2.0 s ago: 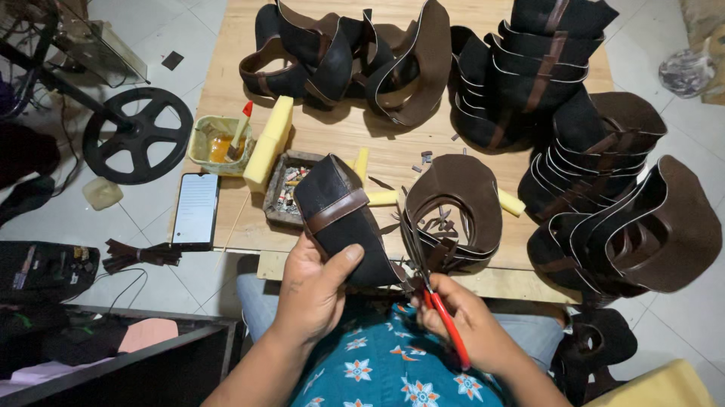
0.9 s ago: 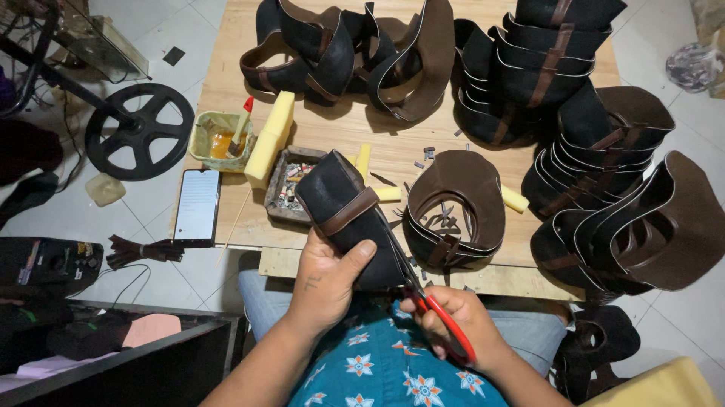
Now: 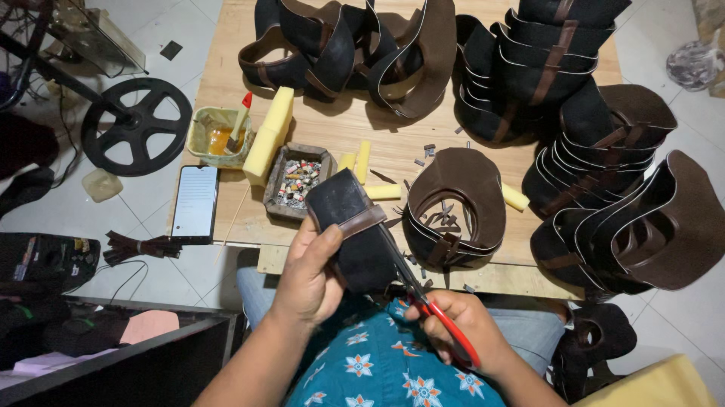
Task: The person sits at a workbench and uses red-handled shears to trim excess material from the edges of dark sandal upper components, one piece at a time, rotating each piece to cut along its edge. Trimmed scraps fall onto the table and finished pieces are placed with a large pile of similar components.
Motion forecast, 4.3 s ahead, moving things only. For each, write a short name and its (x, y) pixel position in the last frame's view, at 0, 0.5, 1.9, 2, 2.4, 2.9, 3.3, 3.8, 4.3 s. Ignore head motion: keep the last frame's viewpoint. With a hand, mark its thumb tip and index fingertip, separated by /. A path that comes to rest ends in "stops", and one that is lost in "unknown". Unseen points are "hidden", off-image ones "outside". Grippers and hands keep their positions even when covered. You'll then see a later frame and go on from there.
red-handled shears: (419, 296) (416, 295) (417, 294) (417, 294) (415, 294) (416, 295) (421, 297) (420, 298) (491, 255)
black and brown sandal upper: (352, 230) (344, 222) (361, 236) (361, 236) (366, 244) (368, 242) (355, 231) (360, 236) (399, 222)
left hand: (338, 230)/(346, 199) (347, 235)/(345, 204) (377, 242)/(360, 204) (377, 242)/(363, 208) (384, 257)/(373, 222) (393, 267)/(386, 233) (374, 250)/(356, 207) (378, 253)/(363, 217) (444, 331)/(443, 273)
right hand: (425, 322)/(412, 318) (423, 322)/(410, 313) (415, 311)/(405, 309) (415, 314)/(406, 311) (411, 317)/(406, 309) (408, 313)/(411, 314) (414, 328)/(407, 301) (413, 327)/(408, 309) (448, 305)/(451, 271)

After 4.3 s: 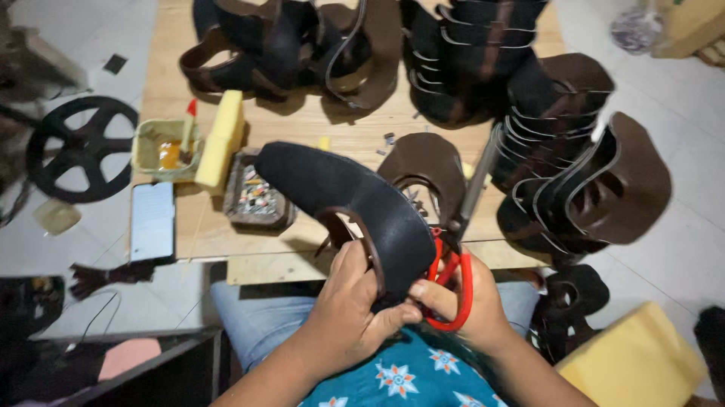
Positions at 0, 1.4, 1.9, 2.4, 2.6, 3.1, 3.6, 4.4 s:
red-handled shears: (455, 235) (420, 212) (519, 196) (411, 270) (399, 280) (399, 283) (396, 286) (395, 288)
black and brown sandal upper: (360, 215) (619, 183) stops
black and brown sandal upper: (421, 175) (424, 182) (393, 195) (312, 227) (312, 222) (311, 224) stops
left hand: (415, 317)/(408, 259) (397, 281)/(404, 236) (408, 288)/(388, 218) (320, 243)/(312, 199) (333, 246)/(322, 207) (339, 250)/(333, 224) (314, 240)/(305, 200) (338, 251)/(333, 213)
right hand: (420, 291)/(421, 256) (433, 234)/(433, 206) (449, 231)/(461, 203) (410, 296)/(391, 279) (402, 305)/(388, 298) (399, 308)/(387, 302) (400, 314)/(392, 311) (398, 311)/(388, 313)

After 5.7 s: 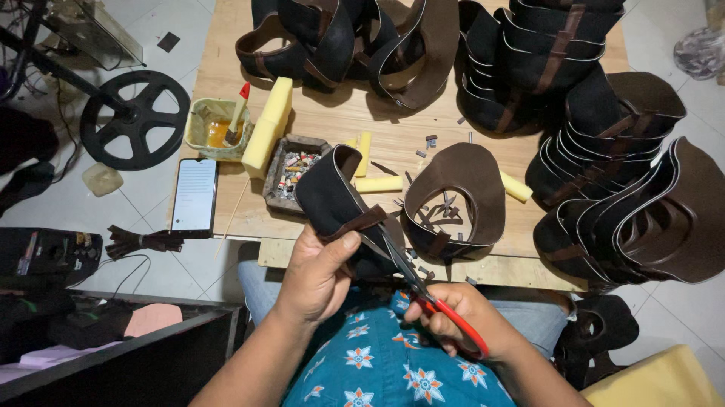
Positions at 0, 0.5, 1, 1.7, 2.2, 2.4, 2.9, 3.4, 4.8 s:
red-handled shears: (423, 294) (421, 288) (486, 244) (465, 272) (495, 247) (481, 252) (439, 299) (429, 293) (431, 289)
black and brown sandal upper: (347, 213) (351, 209) (372, 213) (350, 212) (411, 242) (393, 232) (348, 209) (375, 230) (370, 219)
left hand: (355, 237)/(357, 209) (362, 233)/(362, 208) (384, 256)/(390, 228) (391, 246)/(389, 239) (420, 290)/(428, 268) (400, 265)/(403, 233) (371, 228)/(360, 195) (390, 248)/(375, 207) (391, 245)/(379, 196)
right hand: (429, 319)/(413, 320) (421, 320)/(420, 319) (437, 274)/(441, 250) (424, 304)/(426, 278) (439, 278)/(447, 266) (441, 286)/(448, 254) (437, 331)/(431, 321) (425, 318)/(417, 314) (421, 317)/(417, 304)

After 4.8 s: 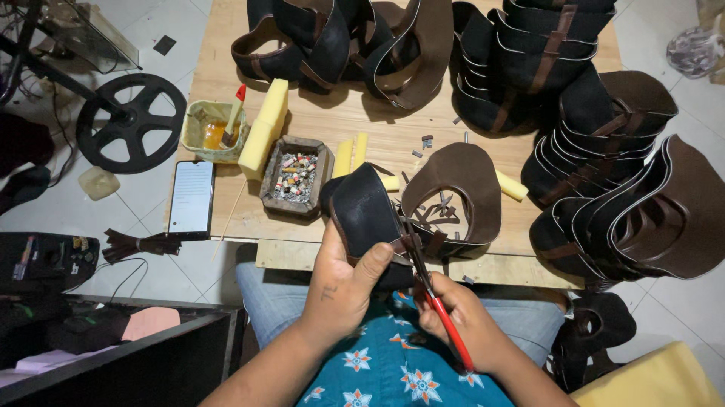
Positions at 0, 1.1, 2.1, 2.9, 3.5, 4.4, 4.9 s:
red-handled shears: (428, 288) (707, 249) (466, 231) (437, 292) (433, 297) stops
black and brown sandal upper: (365, 217) outside (684, 206) stops
black and brown sandal upper: (451, 201) (451, 201) (451, 197) (352, 201) (358, 210) (366, 209) (372, 216)
left hand: (388, 244)/(375, 196) (401, 273)/(409, 235) (419, 277)/(420, 257) (379, 233)/(356, 184) (383, 238)/(358, 192) (373, 238)/(369, 201) (378, 244)/(380, 208)
right hand: (419, 316)/(414, 303) (684, 277)/(712, 255) (466, 252)/(471, 230) (437, 319)/(420, 303) (434, 326)/(422, 321) stops

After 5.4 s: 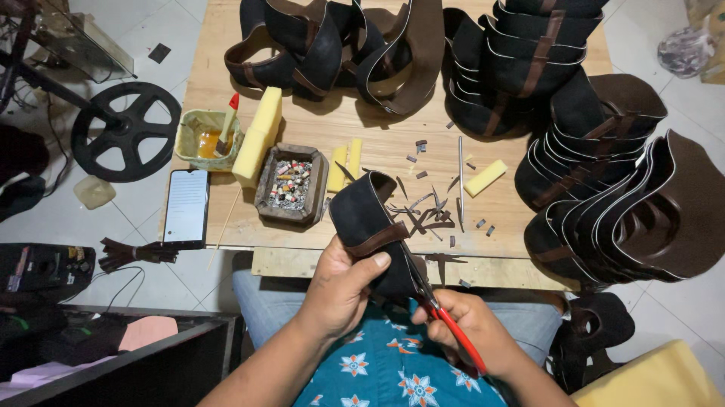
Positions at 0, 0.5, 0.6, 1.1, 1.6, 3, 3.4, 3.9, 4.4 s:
red-handled shears: (431, 301) (433, 297) (434, 297) (434, 299) (445, 290) (488, 276) outside (644, 253) hidden
black and brown sandal upper: (374, 235) (376, 239) (377, 241) (380, 244) (378, 240) (417, 235) outside (689, 200) (689, 200)
left hand: (387, 257)/(387, 222) (370, 244)/(379, 217) (372, 246)/(379, 218) (379, 258)/(382, 219) (374, 255)/(376, 213) (426, 316)/(426, 272) (388, 285)/(390, 251) (336, 288)/(336, 271) (205, 345)/(206, 341)
right hand: (430, 326)/(420, 325) (423, 325)/(420, 316) (423, 324)/(421, 317) (424, 322)/(421, 316) (433, 312)/(422, 299) (443, 308)/(457, 283) (703, 268)/outside (646, 285)/(665, 253) (532, 251)/(543, 236)

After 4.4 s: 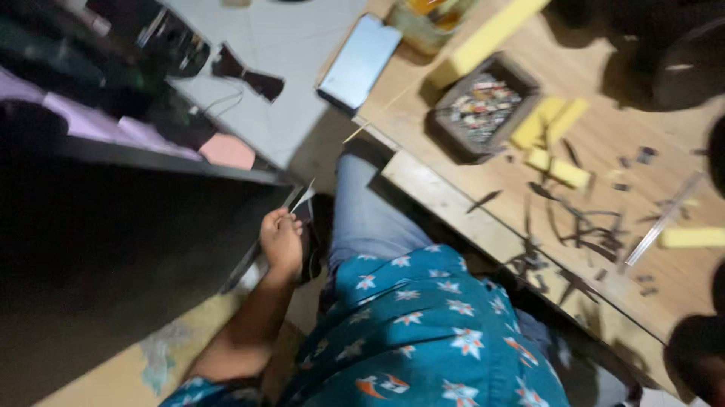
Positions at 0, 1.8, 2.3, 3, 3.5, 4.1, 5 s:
red-handled shears: hidden hidden hidden (602, 228) (650, 300) outside outside
stack of nested sandal uppers: (316, 235) (320, 217) (312, 236) (294, 219) (690, 97) outside outside
black and brown sandal upper: hidden hidden hidden hidden (547, 266) (668, 290) (702, 304)
left hand: (289, 203)/(290, 199) (320, 219)/(303, 211) (306, 234)/(295, 238) (238, 225)/(208, 208) (550, 161)/(538, 117) (628, 253)/(665, 241) outside/(664, 337)

